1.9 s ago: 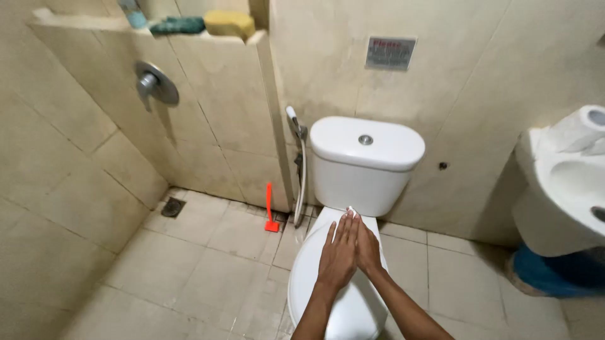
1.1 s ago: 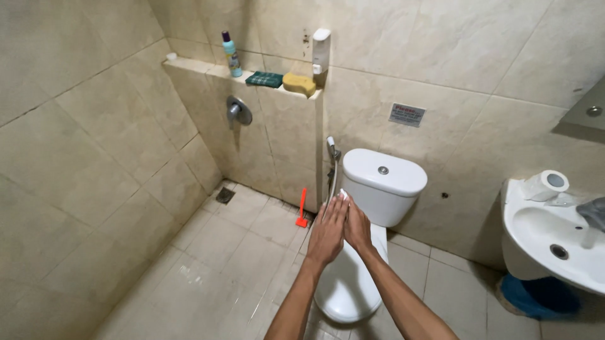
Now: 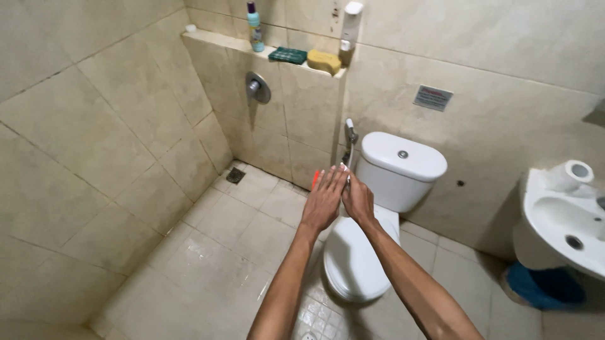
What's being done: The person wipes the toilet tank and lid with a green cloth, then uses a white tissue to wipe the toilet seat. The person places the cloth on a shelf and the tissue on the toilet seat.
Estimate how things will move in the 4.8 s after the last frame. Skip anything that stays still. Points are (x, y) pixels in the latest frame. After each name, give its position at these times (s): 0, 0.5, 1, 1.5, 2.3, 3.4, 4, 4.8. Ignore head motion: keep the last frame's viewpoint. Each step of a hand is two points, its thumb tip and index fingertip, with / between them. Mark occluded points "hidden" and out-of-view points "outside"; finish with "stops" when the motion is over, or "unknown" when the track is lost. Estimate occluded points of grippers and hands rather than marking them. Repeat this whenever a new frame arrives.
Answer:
clear spray bottle with white nozzle: (345, 173) (313, 129) (285, 92) (277, 61) (255, 26) (260, 44) (257, 49) (257, 49)
left hand: (332, 197)/(345, 169) (294, 155)/(304, 124) (264, 107)/(272, 78) (257, 68)/(265, 43) (237, 30)/(240, 10) (242, 43)/(243, 27) (248, 54)/(251, 38) (293, 69)/(296, 58)
right hand: (344, 186)/(347, 168) (305, 139)/(308, 127) (275, 96)/(276, 80) (267, 60)/(269, 49) (242, 20)/(242, 8) (248, 36)/(257, 25) (249, 39)/(256, 28) (297, 65)/(304, 57)

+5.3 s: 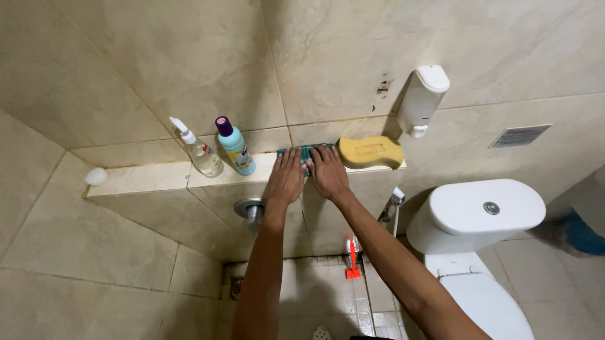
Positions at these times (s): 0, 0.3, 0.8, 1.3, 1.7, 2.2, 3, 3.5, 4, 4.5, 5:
green plaid cloth: (306, 157) (303, 155) (303, 157) (303, 155) (304, 157) (305, 160) (332, 192) (383, 218) (464, 246) (551, 296) outside
left hand: (304, 165)/(298, 148) (302, 166)/(296, 150) (303, 168)/(297, 152) (301, 169)/(296, 148) (302, 170)/(297, 149) (305, 190)/(299, 151) (313, 210)/(318, 185) (358, 233)/(362, 207) (430, 259)/(437, 231) (503, 298)/(507, 270) outside
right hand: (308, 161)/(313, 149) (306, 162)/(309, 148) (306, 166)/(309, 150) (302, 169)/(307, 146) (303, 173)/(307, 149) (305, 175)/(308, 150) (338, 207)/(334, 180) (387, 233)/(383, 203) (466, 258)/(463, 229) (557, 308)/(553, 279) outside

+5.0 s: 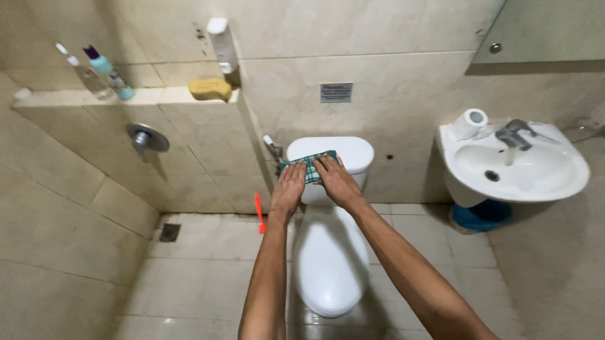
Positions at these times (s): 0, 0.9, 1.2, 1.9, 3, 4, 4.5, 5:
green plaid cloth: (310, 167) (354, 189) (344, 190) (336, 191) (337, 198) (343, 191) stops
left hand: (297, 182)/(303, 162) (343, 202)/(346, 183) (336, 203)/(340, 184) (334, 201)/(333, 188) (334, 204)/(332, 192) (340, 196)/(338, 186) (344, 197)/(343, 186) (343, 194)/(342, 183)
right hand: (314, 182)/(314, 159) (364, 200)/(359, 180) (360, 204)/(349, 183) (333, 200)/(340, 186) (336, 206)/(342, 195) (342, 199)/(349, 188) (344, 198)/(353, 187) (344, 196)/(352, 184)

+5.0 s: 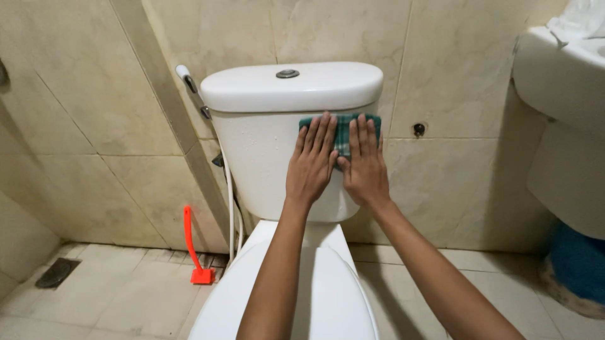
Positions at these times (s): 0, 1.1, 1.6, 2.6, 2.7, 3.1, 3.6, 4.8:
green plaid cloth: (342, 135) (328, 134) (318, 166) (319, 133) (320, 133) (329, 145) (336, 163) (334, 163)
left hand: (337, 150)/(332, 119) (327, 149)/(316, 117) (317, 182)/(308, 154) (318, 148)/(307, 116) (319, 149)/(308, 116) (327, 162)/(316, 131) (335, 179)/(325, 151) (330, 179)/(325, 151)
right hand: (340, 155)/(354, 122) (327, 153)/(339, 118) (317, 187)/(328, 155) (318, 154)/(330, 117) (319, 153)/(331, 118) (327, 167)/(339, 133) (334, 182)/(347, 151) (331, 182)/(347, 151)

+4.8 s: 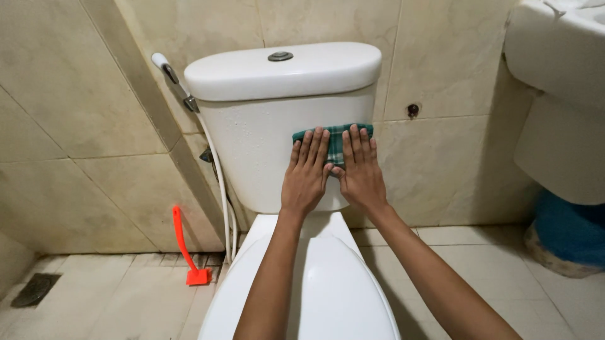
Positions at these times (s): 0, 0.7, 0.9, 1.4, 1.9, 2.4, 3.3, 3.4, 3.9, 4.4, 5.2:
green plaid cloth: (335, 145) (331, 114) (331, 111) (330, 140) (329, 138) (327, 114) (329, 149) (329, 141) (326, 110) (329, 151) (326, 112)
left hand: (331, 163)/(324, 133) (330, 133)/(318, 99) (329, 129)/(317, 95) (327, 157)/(318, 126) (325, 153)/(317, 124) (325, 133)/(313, 100) (326, 165)/(318, 136) (325, 157)/(317, 128) (322, 129)/(312, 95) (326, 167)/(318, 139) (325, 133)/(314, 97)
right hand: (332, 166)/(347, 132) (331, 136)/(344, 97) (331, 131)/(345, 92) (329, 159)/(341, 125) (328, 157)/(341, 123) (327, 135)/(341, 98) (329, 167)/(341, 133) (328, 159)/(341, 126) (326, 129)/(340, 93) (327, 169)/(339, 137) (326, 132)/(339, 93)

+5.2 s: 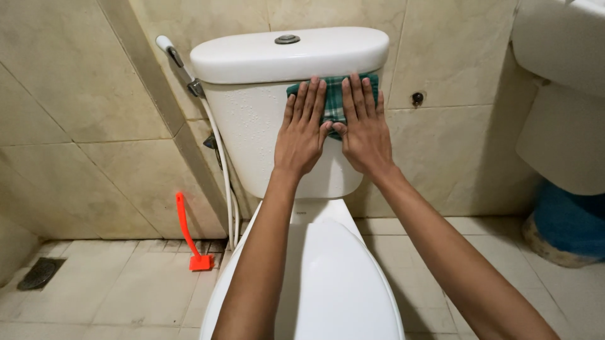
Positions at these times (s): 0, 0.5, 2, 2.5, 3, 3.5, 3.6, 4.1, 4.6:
green plaid cloth: (334, 100) (334, 134) (333, 133) (328, 121) (323, 105) (319, 143) (320, 147) (310, 121) (304, 107)
left hand: (332, 121)/(321, 85) (332, 154)/(325, 120) (334, 162)/(322, 119) (328, 147)/(316, 107) (319, 125)/(309, 89) (317, 161)/(307, 131) (316, 165)/(307, 134) (306, 140)/(298, 107) (300, 127)/(291, 90)
right hand: (333, 121)/(347, 80) (331, 154)/(347, 119) (327, 158)/(346, 117) (328, 142)/(340, 103) (322, 125)/(336, 87) (320, 162)/(331, 128) (319, 164)/(331, 132) (310, 139)/(323, 105) (303, 126)/(317, 90)

